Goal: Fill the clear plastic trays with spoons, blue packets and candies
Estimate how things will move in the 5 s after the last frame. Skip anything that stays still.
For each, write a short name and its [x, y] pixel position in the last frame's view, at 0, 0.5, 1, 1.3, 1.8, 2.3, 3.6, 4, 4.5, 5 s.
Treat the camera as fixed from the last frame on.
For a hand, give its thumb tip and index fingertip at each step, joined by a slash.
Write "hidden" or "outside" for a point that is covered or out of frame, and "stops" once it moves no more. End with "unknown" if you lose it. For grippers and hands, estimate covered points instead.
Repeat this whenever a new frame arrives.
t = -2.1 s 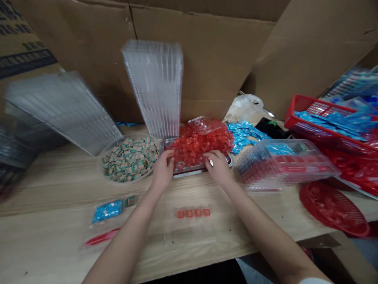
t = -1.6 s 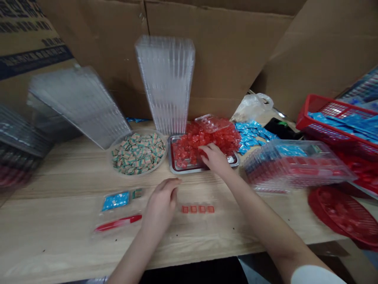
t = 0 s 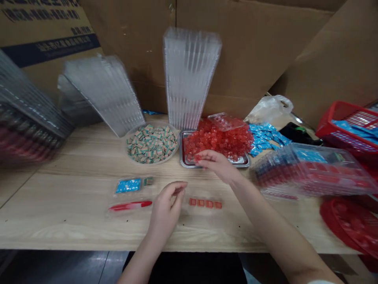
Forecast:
red wrapped candy: [198, 159] [197, 191] [217, 203] [220, 205] [224, 207] [223, 212] hidden hidden hidden hidden
red wrapped candy: hidden hidden hidden hidden hidden hidden hidden [202, 150] [199, 166] [208, 200]
left hand: [182, 192]/[187, 185] [194, 198]/[193, 190] [215, 211]/[210, 197] [217, 209]/[207, 192] [221, 214]/[215, 202] [226, 220]/[216, 205] [200, 176]/[205, 171] [203, 152]/[206, 148] [196, 163]/[197, 165] [214, 207]/[212, 200]
right hand: [197, 162]/[195, 158] [201, 192]/[196, 192] [217, 209]/[214, 200] [224, 214]/[220, 198] [233, 212]/[229, 204] [227, 222]/[228, 219] [375, 216]/[364, 202] [284, 210]/[278, 200] [201, 171]/[198, 160] [214, 199]/[215, 204]

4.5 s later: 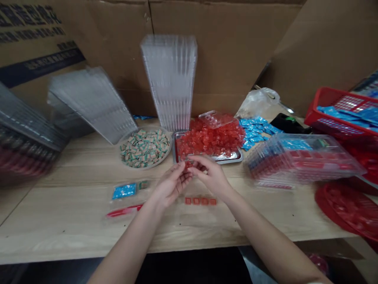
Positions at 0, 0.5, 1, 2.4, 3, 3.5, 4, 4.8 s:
clear tray with red candies: [201, 211] [201, 211] [201, 211] [201, 211] [201, 211] [201, 211] [197, 212] [193, 215]
red wrapped candy: [188, 165] [198, 197] [200, 192] [184, 194] [194, 206] [178, 204] [175, 206] hidden
left hand: [186, 163]/[188, 164] [204, 203]/[203, 197] [201, 194]/[204, 188] [183, 194]/[184, 193] [195, 207]/[196, 216] [175, 232]/[181, 229] [174, 235]/[177, 230] [168, 234]/[167, 242]
right hand: [191, 169]/[188, 159] [205, 196]/[206, 201] [266, 210]/[266, 217] [193, 153]/[191, 150] [197, 214]/[190, 205] [177, 205]/[177, 206] [220, 221]/[218, 219] [224, 230]/[223, 232]

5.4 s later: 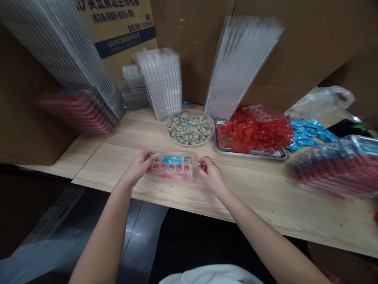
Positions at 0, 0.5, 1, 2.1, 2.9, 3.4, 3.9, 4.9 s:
clear tray with red candies: [172, 168] [174, 170] [212, 176] hidden hidden hidden hidden hidden
clear tray with blue packet and red spoon: [173, 164] [174, 166] [207, 172] outside hidden hidden hidden hidden
stack of filled clear trays: [337, 167] [337, 167] [337, 167] [337, 167] [361, 171] [367, 172] [250, 157] [61, 133]
left hand: [158, 155]/[156, 153] [157, 163]/[153, 160] [197, 175]/[185, 162] [262, 146]/[261, 147] [311, 199]/[289, 168] [312, 203]/[291, 163] unknown
right hand: [196, 167]/[196, 164] [195, 173]/[194, 167] [233, 175]/[230, 166] unknown

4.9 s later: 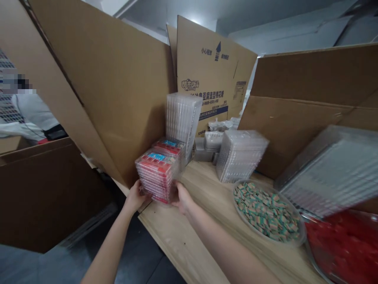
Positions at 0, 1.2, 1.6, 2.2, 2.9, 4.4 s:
stack of filled clear trays: [158, 175] [171, 173] [171, 173] [171, 173] [171, 173] hidden
bunch of nested clear trays: hidden [260, 137] [255, 139] [289, 143] hidden hidden
left hand: [151, 193]/[145, 182] [269, 180]/[269, 175] [249, 147]/[245, 138] [285, 164]/[269, 139] outside unknown

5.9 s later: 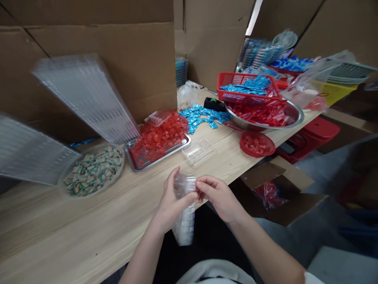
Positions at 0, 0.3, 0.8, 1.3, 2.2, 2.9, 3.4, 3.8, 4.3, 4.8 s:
bunch of nested clear trays: [185, 209] [187, 211] [179, 204] [178, 203] [170, 215] [112, 214] [158, 247] [154, 278] outside [121, 246]
empty clear plastic tray: hidden hidden [200, 197] [222, 175] [216, 171] stops
empty clear plastic tray: hidden hidden hidden hidden hidden [170, 177] [162, 177] stops
left hand: [194, 192]/[179, 168] [196, 191]/[183, 170] [183, 182]/[175, 167] [181, 181]/[171, 167] [179, 193]/[168, 172] [114, 189]/[103, 174] [174, 222]/[160, 189] [172, 246]/[159, 201] [164, 261]/[154, 210] [121, 216]/[123, 203]
right hand: [197, 182]/[194, 186] [199, 182]/[199, 187] [216, 174]/[216, 179] [242, 169]/[242, 170] [179, 182]/[177, 186] [182, 169]/[185, 170] [173, 217]/[170, 220] [175, 238]/[169, 239] [166, 255]/[164, 254] [207, 218]/[205, 215]

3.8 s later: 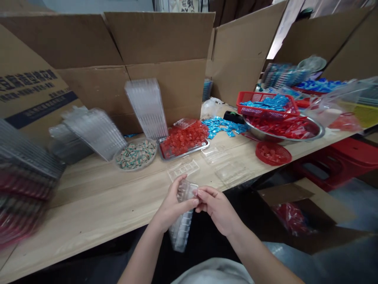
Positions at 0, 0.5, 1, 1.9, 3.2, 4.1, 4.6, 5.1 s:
bunch of nested clear trays: [182, 215] [177, 223] [156, 201] hidden hidden hidden hidden hidden
empty clear plastic tray: hidden hidden [198, 206] [197, 191] [199, 180] stops
bunch of nested clear trays: hidden hidden hidden hidden [82, 111] [76, 93] [125, 188] [139, 211]
left hand: [196, 199]/[186, 176] [191, 205]/[183, 180] [159, 180]/[159, 175] [171, 182]/[172, 159] [128, 164]/[126, 156] [90, 108]/[73, 89] [143, 191]/[139, 172] [152, 218]/[148, 185]
right hand: [199, 190]/[194, 195] [194, 197]/[190, 201] [222, 194]/[219, 194] [207, 206]/[206, 200] unknown

